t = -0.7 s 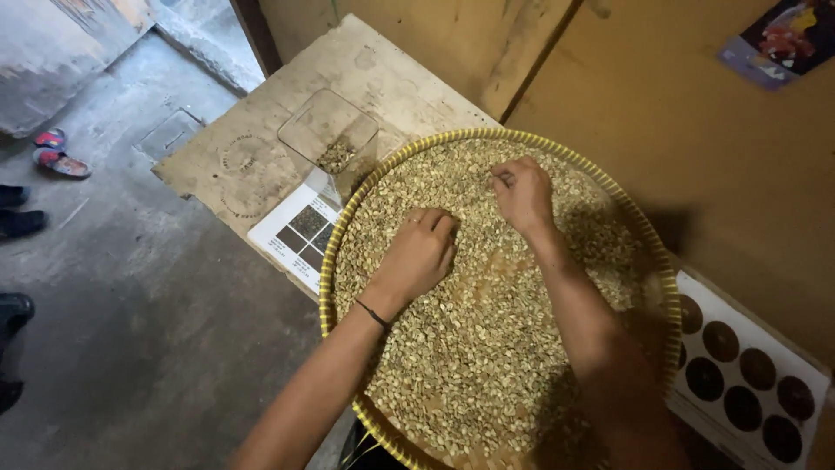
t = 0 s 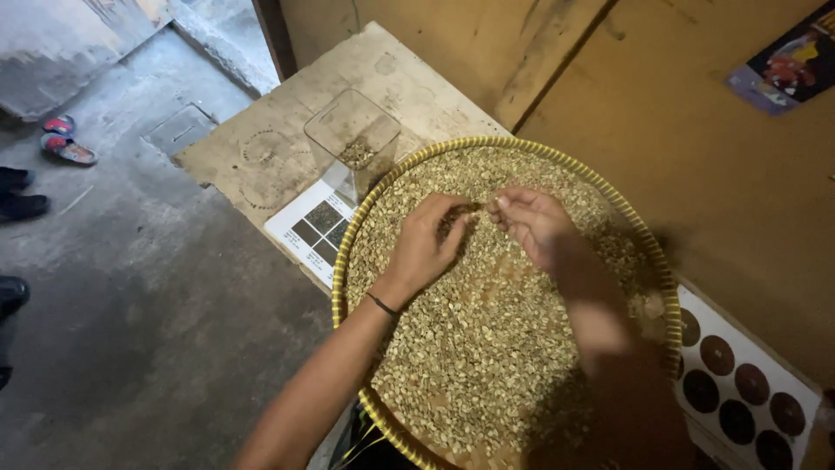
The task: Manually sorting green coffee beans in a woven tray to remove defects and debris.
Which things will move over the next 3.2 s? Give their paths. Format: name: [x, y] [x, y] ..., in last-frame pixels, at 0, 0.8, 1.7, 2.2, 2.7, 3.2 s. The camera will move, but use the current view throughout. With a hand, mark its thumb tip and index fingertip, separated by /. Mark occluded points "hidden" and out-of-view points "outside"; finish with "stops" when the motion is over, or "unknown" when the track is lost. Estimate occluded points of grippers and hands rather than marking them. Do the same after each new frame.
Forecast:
green coffee bean: hidden hidden [491, 180] [489, 179] [419, 146] hidden
left hand: [465, 220]/[472, 207] [447, 225]/[450, 212] [454, 234]/[454, 228] [454, 233]/[453, 229] [454, 239]/[450, 231] [433, 215]/[439, 202]
right hand: [500, 199]/[495, 193] [429, 172]/[434, 157] [495, 189]/[490, 182] [492, 188]/[493, 182] [398, 135]/[399, 131] [429, 353]/[421, 344]

